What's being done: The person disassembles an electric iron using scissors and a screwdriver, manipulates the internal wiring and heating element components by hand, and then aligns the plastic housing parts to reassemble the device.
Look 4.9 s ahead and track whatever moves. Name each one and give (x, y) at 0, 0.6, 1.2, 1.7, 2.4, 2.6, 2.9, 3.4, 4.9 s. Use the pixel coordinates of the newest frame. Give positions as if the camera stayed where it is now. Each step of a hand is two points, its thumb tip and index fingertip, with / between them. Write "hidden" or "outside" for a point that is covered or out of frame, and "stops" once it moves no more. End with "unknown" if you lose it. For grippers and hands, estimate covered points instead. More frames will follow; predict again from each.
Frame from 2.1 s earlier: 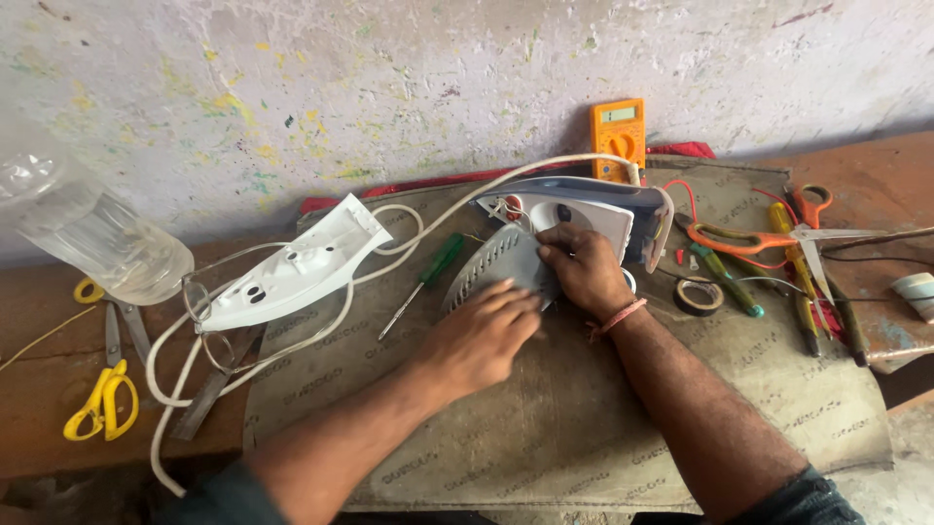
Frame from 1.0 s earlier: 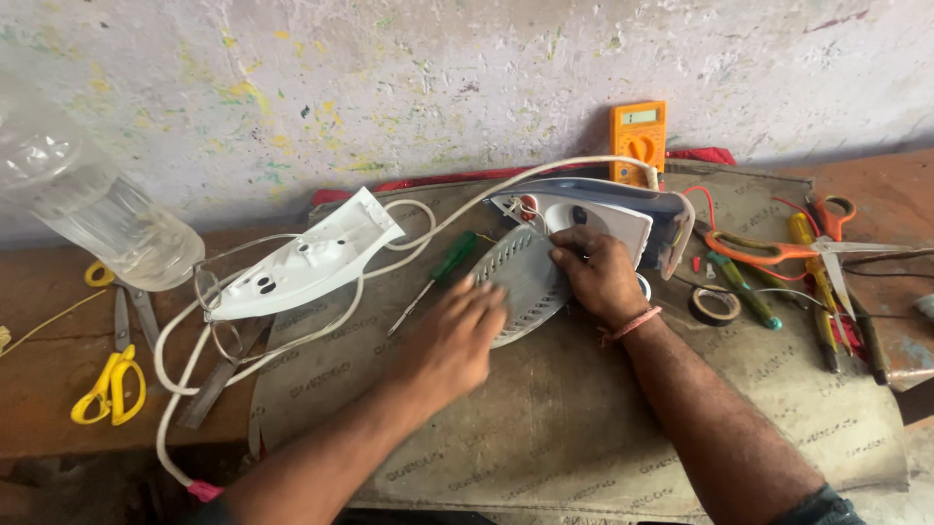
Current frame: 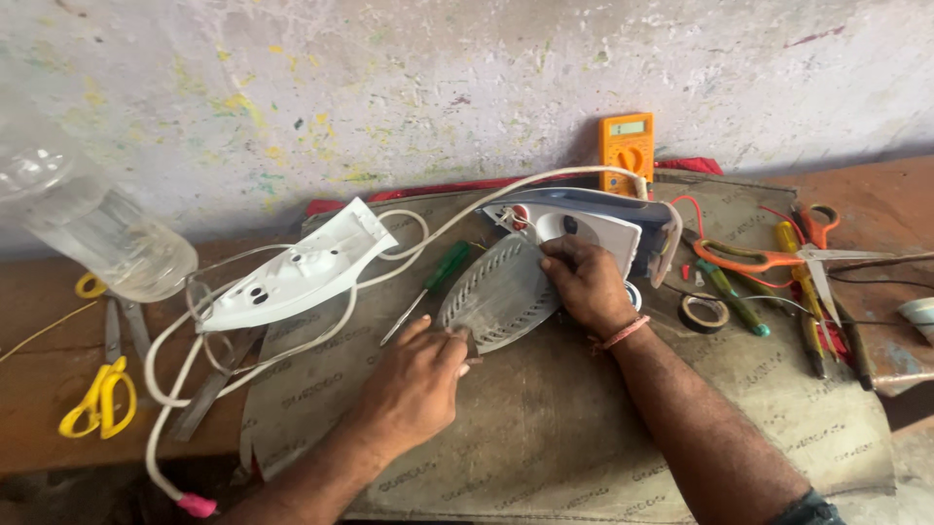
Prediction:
grey iron soleplate with heating element: (501, 295) (500, 270) (500, 270) (489, 306) (508, 291) (501, 293) (498, 294) (493, 308) (510, 288)
small piece of brown sandpaper: (464, 343) (513, 291) (518, 302) (518, 280) hidden hidden hidden hidden hidden
left hand: (463, 349)/(468, 329) (498, 289)/(503, 282) (507, 305)/(500, 308) (464, 299)/(460, 290) (462, 307)/(473, 287) stops
right hand: (546, 263)/(543, 251) (515, 306)/(515, 292) (523, 322)/(538, 306) (529, 296)/(513, 267) (501, 353)/(486, 325) (499, 342)/(476, 308) (501, 337)/(480, 302) (540, 325)/(525, 296) (502, 347)/(487, 328)

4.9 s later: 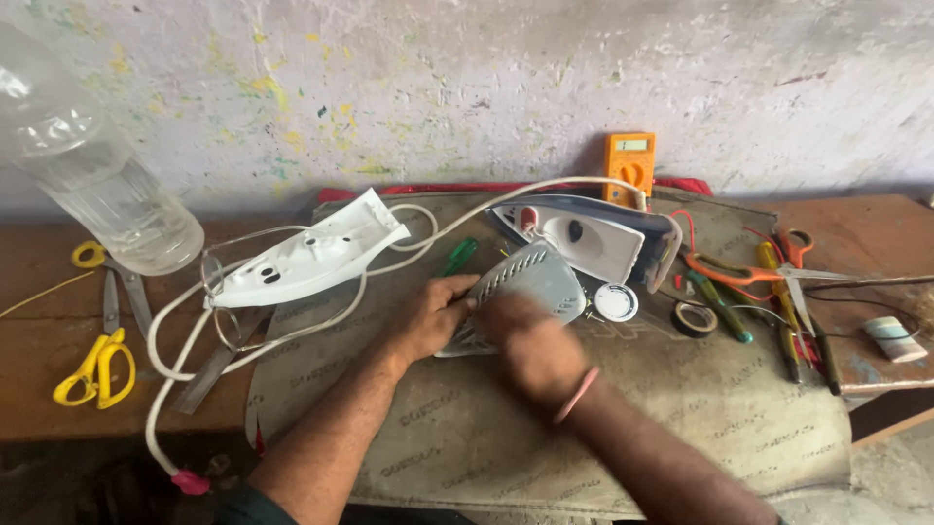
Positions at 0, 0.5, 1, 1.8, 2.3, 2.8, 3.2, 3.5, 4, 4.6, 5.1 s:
grey iron soleplate with heating element: (521, 287) (503, 299) (508, 296) (511, 309) (505, 299) (509, 301) (516, 306) (517, 308) (518, 304) (517, 307) (530, 288)
left hand: (475, 306)/(489, 287) (475, 309)/(489, 292) (473, 309)/(486, 289) (481, 298)/(486, 295) (474, 294)/(485, 285) (474, 291)/(481, 287) (485, 297)/(489, 295) (493, 299)/(491, 301) (487, 280)/(480, 297) (494, 286)/(484, 297) (508, 309)/(505, 284)
right hand: (509, 344)/(494, 325) (522, 343)/(513, 325) (521, 342)/(504, 317) (590, 332)/(603, 269) (484, 379)/(505, 295) (568, 357)/(506, 318) (614, 323)/(609, 309) (634, 319)/(635, 311) (434, 416)/(477, 328) (606, 318)/(603, 303) (607, 293)/(613, 279)

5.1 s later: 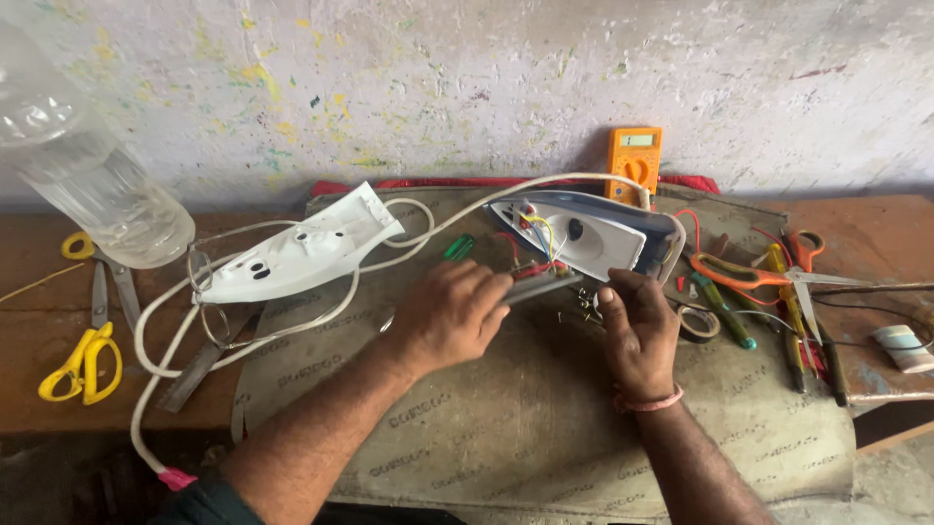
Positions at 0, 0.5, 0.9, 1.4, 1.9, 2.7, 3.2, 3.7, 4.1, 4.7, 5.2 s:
grey iron soleplate with heating element: (525, 286) (501, 323) (498, 331) (513, 330) (515, 333) (515, 332) (513, 330) (513, 328) (510, 328) (491, 324) (491, 324)
blue and white iron body with cord: (588, 233) (588, 233) (588, 233) (588, 233) (588, 233) (588, 233) (588, 233) (588, 233) (588, 233) (587, 225) (584, 212)
left hand: (502, 308)/(500, 282) (472, 350)/(485, 326) (483, 346)/(483, 313) (498, 298)/(512, 271) (496, 313)/(524, 283) (496, 314)/(525, 284) (494, 308)/(522, 280) (492, 310)/(523, 272) (489, 309)/(519, 277) (482, 270)/(496, 247) (472, 189)/(467, 166)
right hand: (606, 292)/(612, 277) (606, 292)/(609, 280) (640, 295)/(634, 287) (636, 291)/(623, 278) (580, 346)/(579, 274) (656, 316)/(614, 265) (659, 292)/(615, 267) (655, 293)/(614, 271) (672, 232)/(706, 209) (663, 223)/(677, 204) (694, 169)/(690, 167)

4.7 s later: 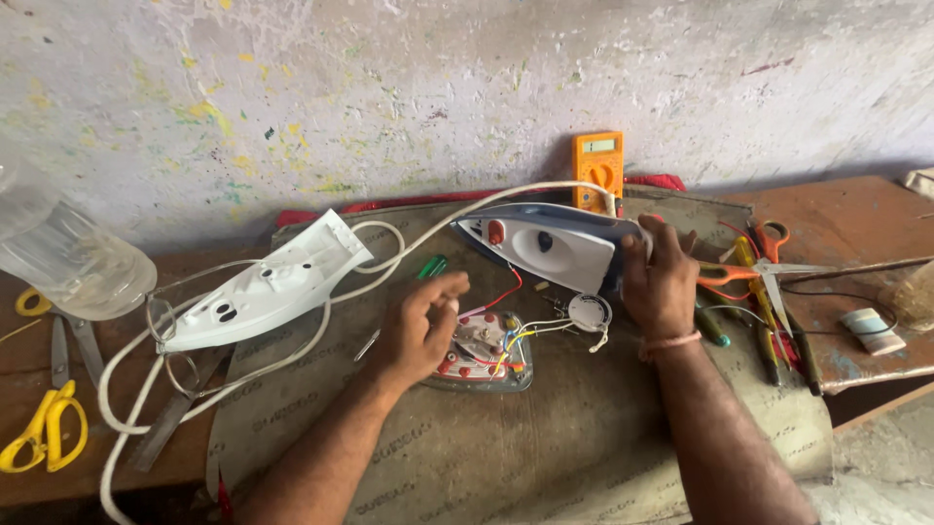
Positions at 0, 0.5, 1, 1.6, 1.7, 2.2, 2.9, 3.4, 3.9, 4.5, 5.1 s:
blue and white iron body with cord: (556, 245) (550, 234) (530, 260) (537, 259) (539, 260) (547, 265) (543, 265) (534, 252) (532, 249) (518, 253) (529, 251)
left hand: (451, 304)/(463, 279) (433, 224)/(429, 198) (428, 244)/(444, 254) (443, 249)/(459, 264) (446, 249)/(456, 268) (452, 253)/(458, 273) (443, 250)/(451, 259) (430, 244)/(441, 254) (423, 238)/(438, 220) (453, 252)/(434, 229) (449, 260)/(442, 225)
right hand: (629, 239)/(641, 219) (653, 184)/(649, 182) (604, 209)/(603, 205) (553, 292)/(585, 224) (523, 305)/(561, 227) (549, 298)/(596, 229) (573, 348)/(585, 283) (625, 246)/(618, 250) (589, 275)/(614, 260) (570, 287)/(607, 269) (573, 286)/(617, 258)

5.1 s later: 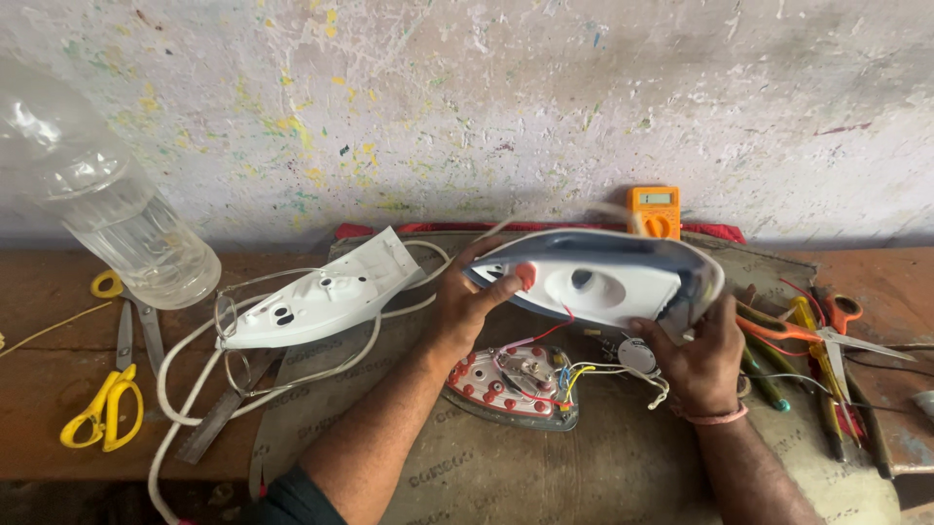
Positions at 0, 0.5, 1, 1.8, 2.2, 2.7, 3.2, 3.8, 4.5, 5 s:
blue and white iron body with cord: (593, 280) (596, 273) (587, 287) (587, 300) (585, 303) (583, 305) (591, 307) (599, 308) (612, 290) (586, 294)
small blue steam control knob: hidden (524, 250) (524, 250) (523, 281) (524, 285) (525, 290) (537, 287) (536, 278) (554, 276) (556, 269)
left hand: (516, 280)/(508, 245) (507, 279)/(509, 238) (526, 312)/(523, 250) (531, 306)/(528, 273) (524, 312)/(525, 283) (523, 322)/(520, 293) (521, 317)/(526, 278) (529, 267)/(536, 244) (563, 277)/(586, 282) (554, 301)/(576, 270)
right hand: (634, 320)/(684, 298) (663, 320)/(687, 300) (634, 336)/(660, 284) (647, 303)/(670, 304) (650, 299)/(672, 304) (650, 300)/(670, 303) (649, 300)/(671, 303) (667, 295)/(686, 299) (671, 266)/(689, 257) (658, 289)/(679, 261)

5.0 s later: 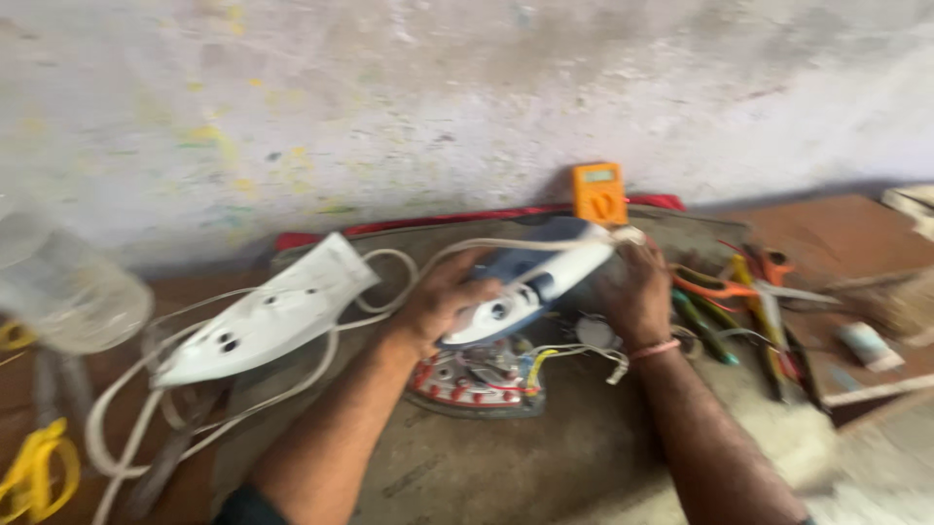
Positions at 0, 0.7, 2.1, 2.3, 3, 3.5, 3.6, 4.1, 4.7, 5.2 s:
blue and white iron body with cord: (533, 280) (535, 265) (532, 272) (526, 274) (525, 262) (522, 261) (523, 263) (522, 267) (506, 256) (498, 248)
small blue steam control knob: (488, 260) (485, 253) (489, 264) (483, 265) (483, 259) (480, 257) (483, 258) (485, 262) (475, 263) (468, 262)
yellow-handled screwdriver: (741, 273) (741, 273) (760, 231) (737, 236) (634, 251) (635, 328) (640, 328) (609, 281) (663, 295) (571, 350)
orange-handled scissors: (763, 290) (761, 287) (733, 309) stops
left hand: (499, 291)/(520, 257) (481, 267)/(507, 257) (486, 278)/(510, 257) (482, 279)/(506, 260) (481, 269)/(500, 252) (480, 269)/(502, 251) (480, 270)/(501, 251) (485, 275)/(504, 254) (475, 284)/(484, 246) (468, 282)/(474, 242)
right hand: (601, 266)/(618, 238) (776, 281)/(785, 279) (772, 210)/(793, 213) (712, 253)/(722, 244) (552, 274)/(554, 254) (541, 294)/(554, 283) (540, 293)/(554, 283) (520, 289)/(534, 276) (559, 286)/(574, 275) (500, 308)/(514, 301)

